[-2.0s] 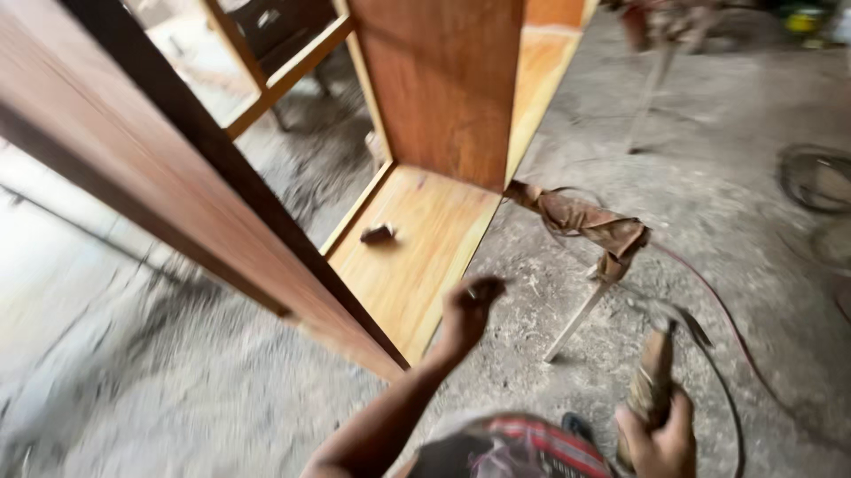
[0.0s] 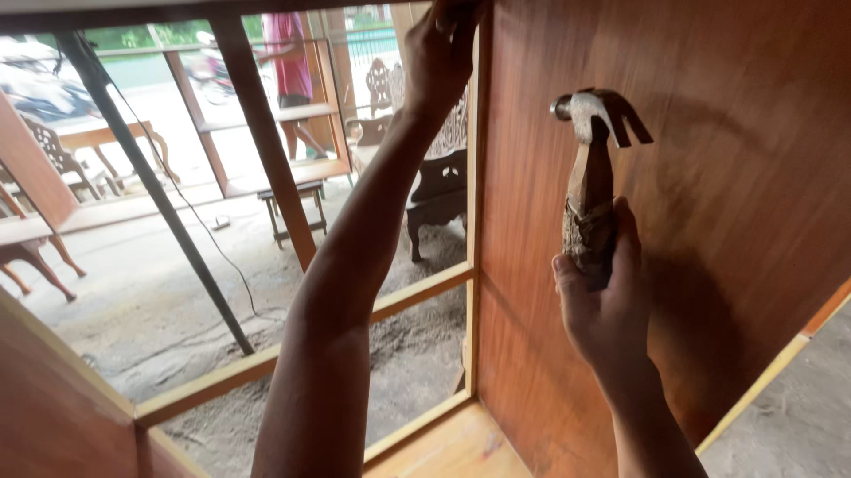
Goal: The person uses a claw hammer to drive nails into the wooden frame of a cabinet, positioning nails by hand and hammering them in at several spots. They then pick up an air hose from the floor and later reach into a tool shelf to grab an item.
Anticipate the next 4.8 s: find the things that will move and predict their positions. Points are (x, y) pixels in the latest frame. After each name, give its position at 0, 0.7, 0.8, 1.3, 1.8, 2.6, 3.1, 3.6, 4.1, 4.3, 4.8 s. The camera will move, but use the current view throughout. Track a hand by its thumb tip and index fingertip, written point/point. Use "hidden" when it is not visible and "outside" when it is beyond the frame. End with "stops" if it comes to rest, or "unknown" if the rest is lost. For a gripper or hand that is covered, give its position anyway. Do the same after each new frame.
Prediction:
claw hammer with wooden handle: (590, 186) (561, 175) (562, 171) (526, 108) (569, 145) (538, 138) (546, 130) (552, 369) outside outside outside
dark metal nail punch: hidden (471, 35) (480, 38) (469, 35) (458, 32) (503, 22) (499, 21) (424, 304) outside outside outside
right hand: (562, 264)/(618, 205) (538, 245)/(600, 189) (537, 242)/(601, 188) (505, 187)/(560, 140) (528, 213)/(600, 170) (512, 197)/(569, 153) (515, 187)/(569, 137) (543, 423)/(581, 377) outside outside outside

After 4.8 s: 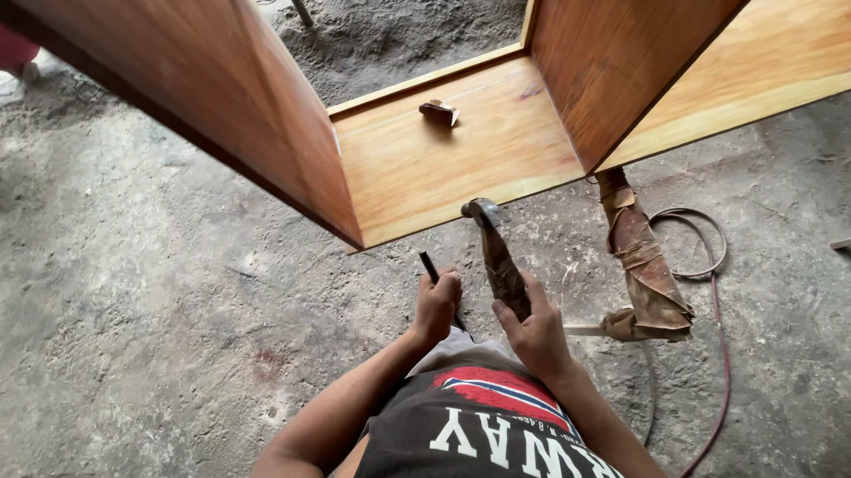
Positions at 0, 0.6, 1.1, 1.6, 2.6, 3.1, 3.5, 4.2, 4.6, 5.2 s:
claw hammer with wooden handle: (497, 259) (400, 315) (361, 342) (391, 298) (391, 276) (394, 253) (399, 244) (418, 236) (470, 223) (491, 227)
dark metal nail punch: (437, 283) (390, 339) (395, 330) (400, 322) (410, 299) (409, 276) (414, 266) hidden hidden hidden
left hand: (456, 274)/(453, 293) (397, 335)/(402, 290) (360, 339)/(367, 318) (386, 286)/(387, 286) (380, 263)/(385, 265) (384, 238)/(388, 240) (390, 225)/(391, 230) (412, 218)/(421, 220) (464, 203)/(462, 204) (490, 203)/(487, 203)
right hand: (498, 304)/(515, 271) (407, 353)/(420, 310) (372, 379)/(381, 336) (414, 325)/(410, 287) (431, 290)/(413, 257) (432, 273)/(414, 238) (434, 268)/(415, 228) (454, 272)/(443, 232) (495, 271)/(501, 231) (519, 277)/(522, 236)

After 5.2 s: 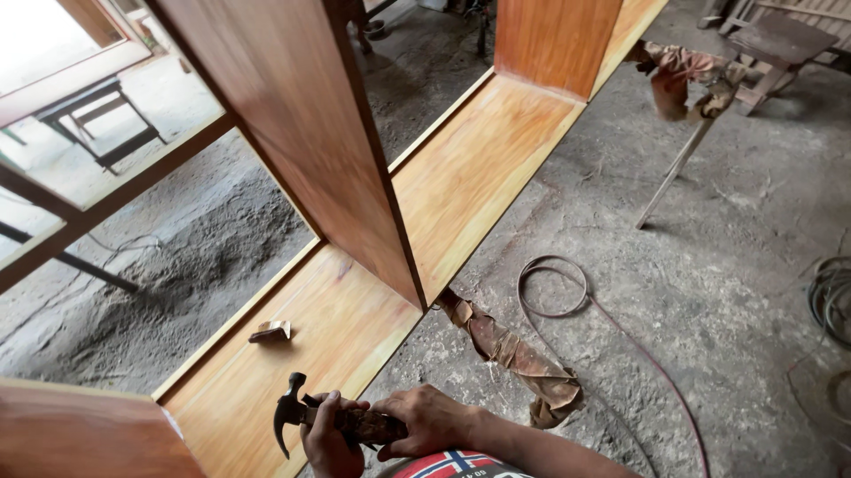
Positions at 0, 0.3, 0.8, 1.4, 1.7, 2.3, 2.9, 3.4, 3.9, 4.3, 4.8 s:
claw hammer with wooden handle: (342, 421) (319, 452) outside outside outside outside outside outside (78, 273) (132, 207) (200, 155)
left hand: (332, 395)/(332, 395) (310, 430)/(307, 431) outside outside outside outside outside outside/(5, 382) (78, 264)/(84, 261) (133, 201)/(144, 203) (201, 149)/(204, 152)
right hand: (388, 459)/(372, 413) outside/(350, 439) outside outside outside outside outside outside (70, 301)/(100, 281) (110, 231)/(141, 221) (183, 174)/(208, 167)

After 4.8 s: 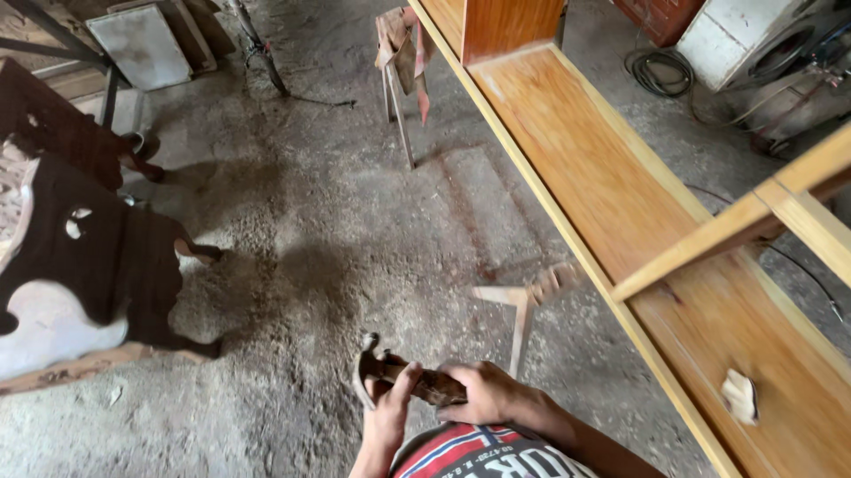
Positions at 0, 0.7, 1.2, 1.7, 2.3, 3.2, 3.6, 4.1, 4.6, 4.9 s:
claw hammer with wooden handle: (412, 378) (388, 196) (412, 118) (429, 70) (445, 59) (438, 44) (428, 29) (424, 26) (423, 27) (425, 35)
left hand: (412, 368)/(408, 371) (387, 191)/(387, 197) (416, 111)/(413, 117) (437, 62)/(429, 49) (446, 45)/(442, 42) (394, 37)/(396, 43) (395, 35)/(400, 33) (395, 25)/(397, 33) (393, 35)/(400, 33) (397, 37)/(403, 37)
right hand: (443, 417)/(438, 376) (405, 218)/(412, 198) (419, 141)/(429, 128) (440, 101)/(444, 84) (448, 80)/(459, 71) (426, 53)/(443, 52) (419, 39)/(433, 38) (415, 36)/(430, 34) (413, 37)/(429, 37) (413, 44)/(431, 45)

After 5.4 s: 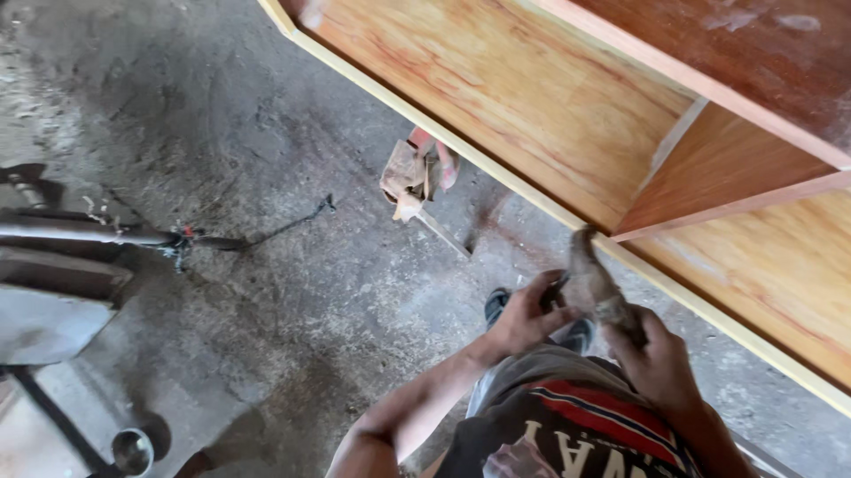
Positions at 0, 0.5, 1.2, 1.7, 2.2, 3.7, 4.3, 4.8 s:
claw hammer with wooden handle: (602, 289) (657, 353) outside outside outside outside outside outside
dark metal nail punch: (551, 292) (677, 391) outside outside hidden hidden hidden hidden
left hand: (575, 315)/(569, 276) (673, 391)/(662, 345) outside outside outside outside outside outside
right hand: (607, 331)/(618, 314) (642, 398)/(658, 373) outside outside outside outside outside outside

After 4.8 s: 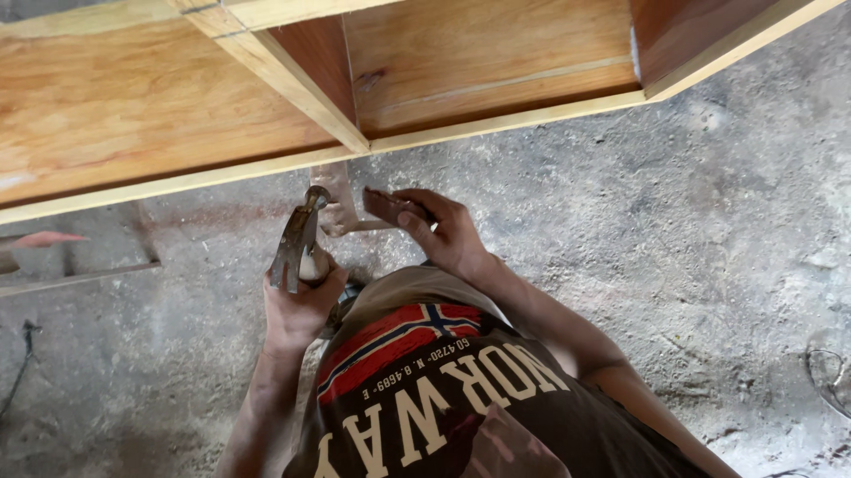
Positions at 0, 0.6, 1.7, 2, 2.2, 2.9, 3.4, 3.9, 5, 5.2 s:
claw hammer with wooden handle: (308, 258) (305, 254) (181, 401) outside outside outside outside outside stops
folded reddish sandpaper: (387, 207) (394, 216) (146, 324) (174, 412) (172, 469) outside outside outside outside outside
left hand: (339, 268)/(334, 264) (334, 262)/(321, 248) (152, 402)/(155, 407) outside outside outside outside outside outside outside
right hand: (402, 215)/(400, 192) (407, 230)/(407, 200) (180, 305)/(169, 296) (196, 373)/(186, 372) (196, 423)/(188, 425) outside outside outside outside outside

